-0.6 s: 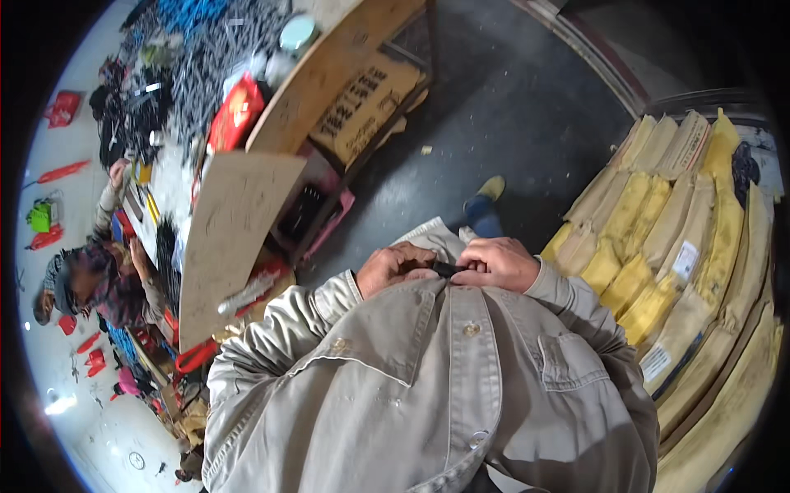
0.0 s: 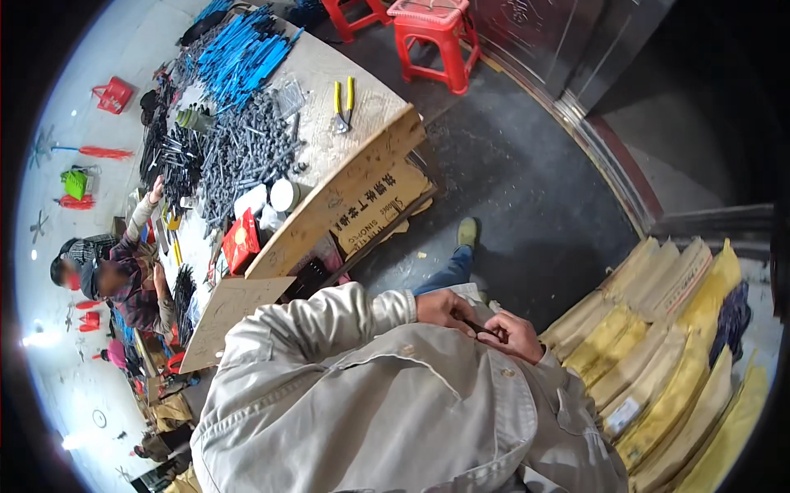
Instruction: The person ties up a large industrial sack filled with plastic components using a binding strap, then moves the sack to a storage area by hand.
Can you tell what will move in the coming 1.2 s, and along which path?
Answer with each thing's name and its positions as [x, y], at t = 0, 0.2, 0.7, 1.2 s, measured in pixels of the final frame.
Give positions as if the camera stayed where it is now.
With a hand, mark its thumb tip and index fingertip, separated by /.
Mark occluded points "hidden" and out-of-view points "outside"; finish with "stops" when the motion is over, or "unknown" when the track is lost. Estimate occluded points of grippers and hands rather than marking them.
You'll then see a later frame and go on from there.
small dark handheld object: [486, 332] [512, 264] [526, 155] [594, 40]
left hand: [469, 336]/[473, 331] [504, 272]/[508, 269] [521, 158]/[522, 160] [464, 61]/[470, 69]
right hand: [478, 338]/[490, 332] [512, 279]/[521, 273] [528, 162]/[530, 158] [593, 36]/[587, 43]

